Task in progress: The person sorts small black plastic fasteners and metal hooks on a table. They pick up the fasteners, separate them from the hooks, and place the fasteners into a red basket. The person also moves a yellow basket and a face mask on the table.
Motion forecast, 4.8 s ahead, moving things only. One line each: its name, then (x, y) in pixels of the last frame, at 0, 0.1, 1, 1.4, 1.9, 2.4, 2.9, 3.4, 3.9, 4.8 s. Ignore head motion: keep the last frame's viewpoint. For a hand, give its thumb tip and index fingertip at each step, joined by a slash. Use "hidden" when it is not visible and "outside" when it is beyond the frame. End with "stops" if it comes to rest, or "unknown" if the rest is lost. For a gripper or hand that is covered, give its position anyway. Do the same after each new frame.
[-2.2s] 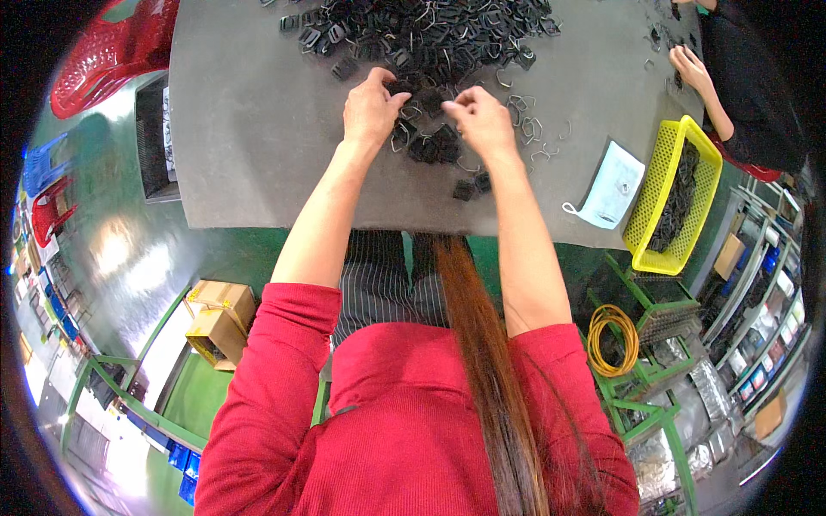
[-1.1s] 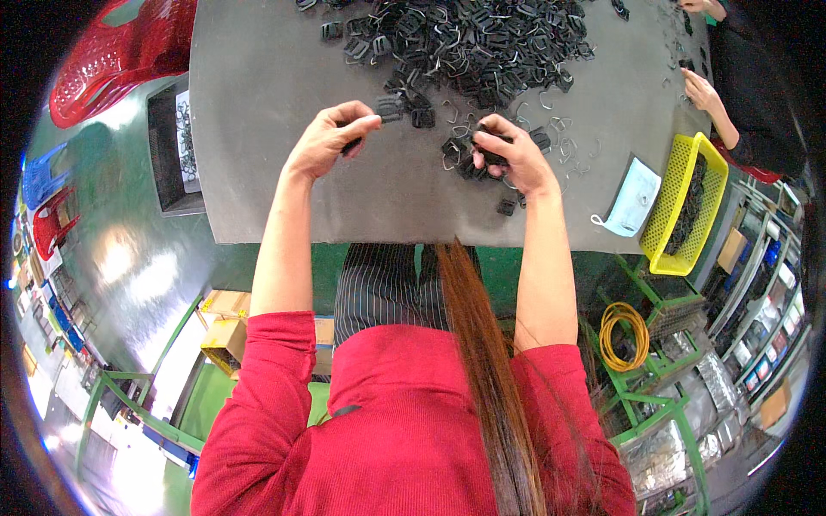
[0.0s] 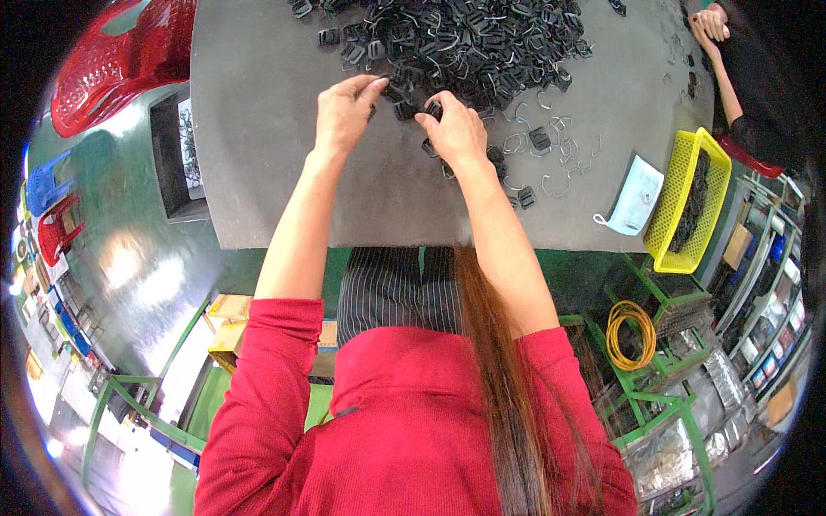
handful of black fasteners: (370, 111) (361, 109) (370, 85) (450, 137) (698, 207) hidden hidden hidden hidden hidden
handful of black fasteners: (434, 111) (432, 111) (414, 91) (495, 158) (695, 223) hidden hidden hidden hidden hidden
handful of black fasteners: hidden hidden hidden hidden hidden (482, 164) (487, 153) (424, 173) (444, 145) (402, 92)
handful of black fasteners: hidden hidden hidden hidden hidden (535, 132) (524, 190) (545, 218) (511, 174) (480, 121)
left hand: (384, 80)/(378, 76) (380, 82)/(376, 80) (381, 86)/(359, 82) (466, 130)/(456, 136) (711, 213)/(702, 190) (484, 169)/(472, 152) (485, 155)/(482, 144) (437, 156)/(443, 156) (454, 148)/(444, 141) (410, 94)/(389, 88)
right hand: (419, 118)/(434, 105) (417, 117)/(435, 101) (387, 105)/(406, 93) (497, 136)/(487, 142) (710, 213)/(702, 211) (533, 140)/(546, 121) (531, 190)/(537, 179) (530, 200)/(529, 201) (503, 183)/(519, 169) (487, 124)/(493, 121)

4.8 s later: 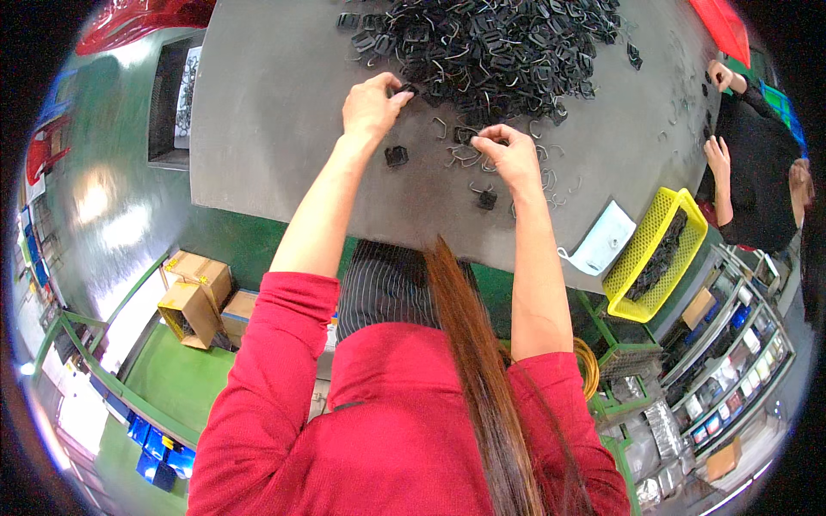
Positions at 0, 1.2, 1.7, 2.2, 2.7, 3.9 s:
handful of black fasteners: (403, 90) (340, 158) (382, 164) (403, 149) (474, 215) hidden
handful of black fasteners: (470, 135) (500, 225) (414, 177) (471, 189) (525, 204) hidden
bunch of metal hooks: (497, 152) (497, 152) (497, 152) (497, 152) (497, 152) (357, 121)
left hand: (410, 95)/(392, 84) (346, 132)/(357, 128) (393, 133)/(396, 132) (421, 152)/(413, 140) (491, 189)/(490, 187) (377, 127)/(382, 100)
right hand: (476, 140)/(482, 139) (487, 212)/(482, 210) (418, 176)/(428, 172) (453, 206)/(467, 187) (522, 208)/(528, 200) (584, 232)/(594, 219)

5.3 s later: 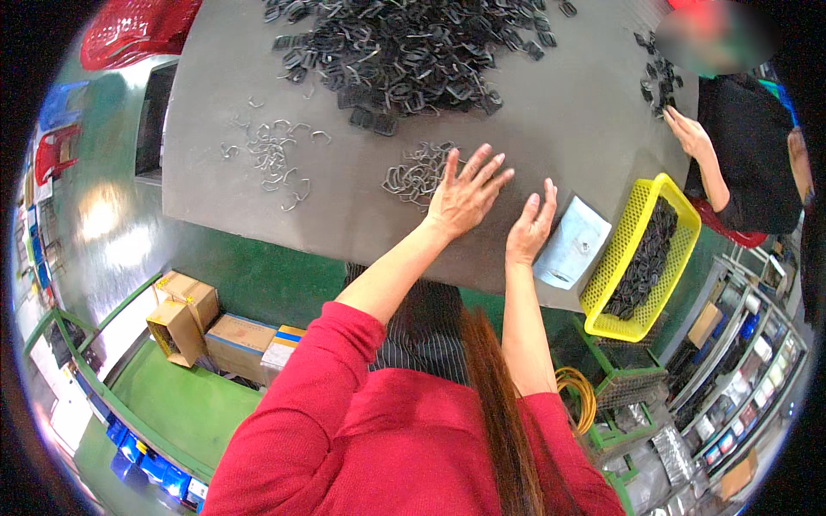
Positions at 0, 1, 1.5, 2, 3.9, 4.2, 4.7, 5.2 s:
pile of black fasteners and hooks: (407, 52) (407, 52) (407, 52) (407, 52) (398, 0) outside outside (417, 19)
bunch of metal hooks: (274, 152) (274, 152) (298, 146) (254, 120) hidden hidden hidden hidden
bunch of metal hooks: (423, 174) (254, 135) (260, 136) (224, 117) hidden hidden hidden hidden
left hand: (494, 195)/(509, 170) (337, 171)/(354, 145) (284, 223)/(293, 197) (231, 135)/(235, 113) (372, 20)/outside (409, 0)/outside outside (348, 78)/(359, 37)
right hand: (535, 196)/(548, 182) (516, 201)/(531, 185) (406, 186)/(427, 167) (388, 188)/(410, 167) (398, 27)/(457, 19) (420, 8)/(470, 6) outside (425, 115)/(464, 75)

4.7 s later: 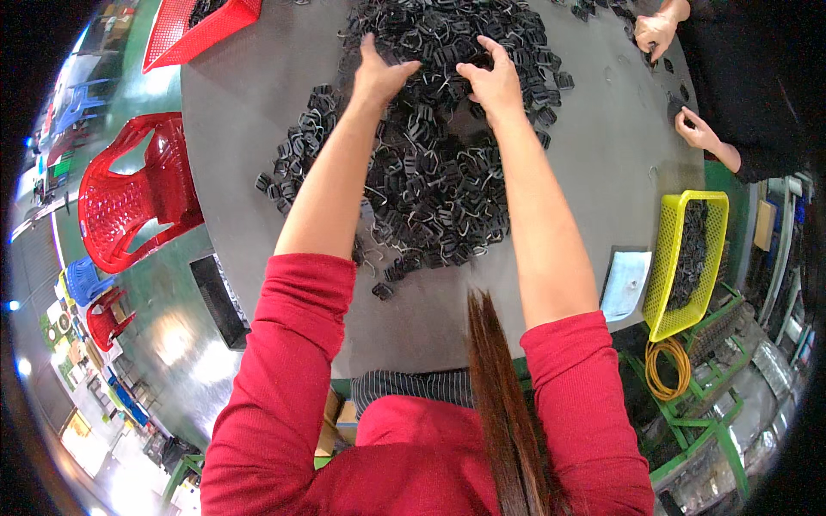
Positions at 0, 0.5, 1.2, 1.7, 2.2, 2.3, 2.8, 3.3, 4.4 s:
pile of black fasteners and hooks: (432, 116) (431, 185) (443, 236) stops
handful of black fasteners: hidden hidden (546, 276) (571, 277) (519, 233) (535, 231) (535, 212) (540, 241) (590, 254)
handful of black fasteners: hidden hidden hidden hidden hidden hidden (517, 255) (486, 275) (504, 250)
left hand: (411, 71)/(362, 39) (394, 240)/(381, 200) (397, 277)/(395, 263) (463, 279)/(465, 268) (501, 257)/(502, 236) (506, 248)/(504, 239) (522, 259)/(517, 243) (505, 265)/(505, 260) (518, 252)/(504, 239)
right hand: (460, 69)/(481, 45) (474, 249)/(492, 204) (536, 274)/(538, 259) (568, 276)/(568, 262) (525, 244)/(531, 217) (539, 236)/(539, 221) (535, 221)/(534, 200) (538, 241)/(549, 232) (580, 252)/(586, 245)

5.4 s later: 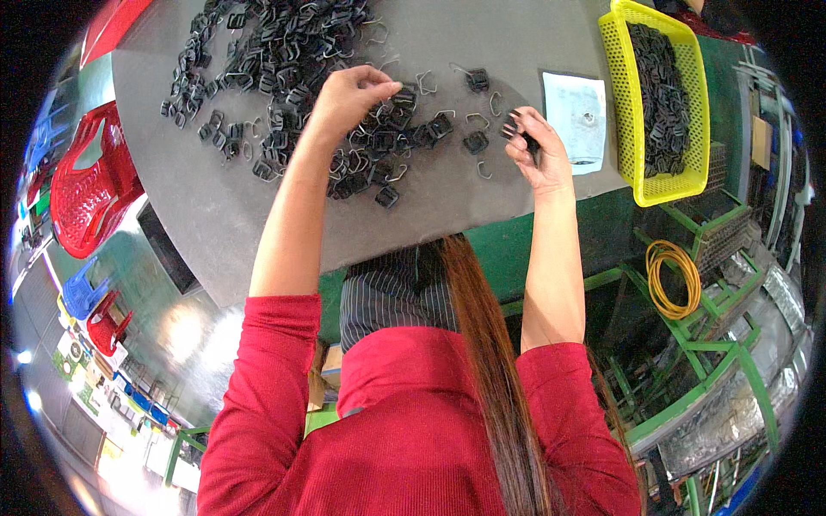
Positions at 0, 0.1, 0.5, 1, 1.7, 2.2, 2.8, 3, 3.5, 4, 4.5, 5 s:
handful of black fasteners: (527, 139) (523, 142) (477, 139) (551, 149) hidden hidden hidden hidden hidden hidden hidden hidden
handful of black fasteners: (372, 93) (360, 106) (434, 124) (474, 85) hidden hidden hidden hidden hidden hidden hidden hidden
handful of black fasteners: hidden hidden hidden hidden hidden hidden hidden hidden (404, 80) (422, 66) (348, 63) (340, 88)
handful of black fasteners: hidden hidden hidden hidden hidden hidden hidden hidden (484, 38) (504, 70) (462, 53) (462, 65)
left hand: (394, 87)/(385, 87) (388, 81)/(393, 82) (435, 129)/(420, 120) (491, 93)/(478, 98) (487, 41)/(480, 25) (404, 134)/(401, 129) (380, 97)/(386, 79) (378, 87)/(380, 85) (412, 85)/(407, 72) (432, 73)/(417, 64) (362, 56)/(345, 56) (353, 79)/(344, 84)
right hand: (519, 114)/(511, 110) (528, 112)/(518, 109) (473, 147)/(493, 143) (549, 133)/(546, 137) (555, 89)/(560, 74) (470, 90)/(477, 65) (454, 100)/(459, 72) (507, 110)/(512, 81) (487, 42)/(498, 47) (486, 38)/(485, 44) (439, 57)/(457, 54) (441, 43)/(440, 46)

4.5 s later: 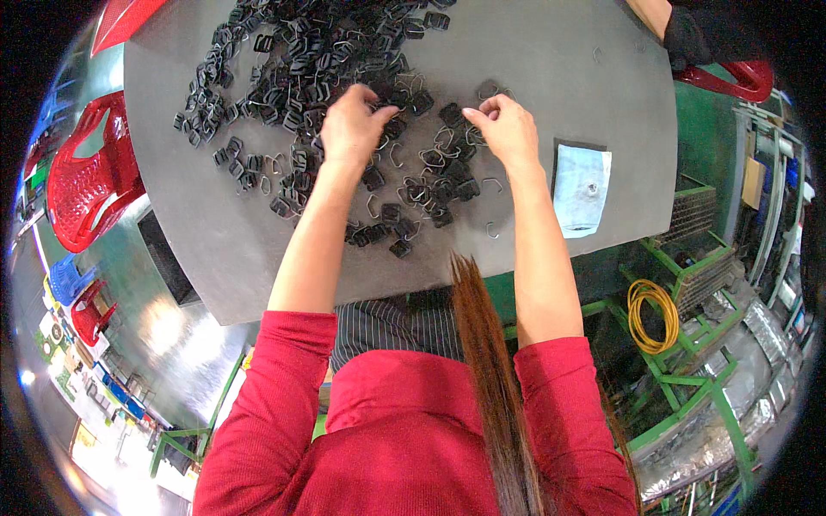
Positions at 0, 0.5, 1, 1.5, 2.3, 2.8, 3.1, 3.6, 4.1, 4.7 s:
handful of black fasteners: (378, 110) (368, 136) (414, 122) (385, 96) (334, 135) (363, 127) (327, 142) (302, 160) (355, 129) (340, 152)
handful of black fasteners: (488, 114) (490, 134) (470, 118) (515, 145) (497, 167) (488, 151) (499, 171) (479, 162) (456, 152) (393, 126)
left hand: (392, 106)/(375, 101) (383, 130)/(372, 132) (418, 127)/(404, 113) (407, 88)/(398, 88) (331, 92)/(355, 92) (382, 122)/(374, 126) (354, 136)/(347, 143) (293, 126)/(315, 118) (369, 129)/(355, 124) (357, 153)/(346, 149)
right hand: (466, 115)/(482, 112) (474, 109)/(471, 110) (460, 124)/(469, 109) (504, 137)/(503, 132) (484, 132)/(479, 130) (475, 155)/(480, 155) (484, 156)/(479, 158) (396, 143)/(407, 125) (439, 130)/(439, 130) (393, 131)/(398, 110)

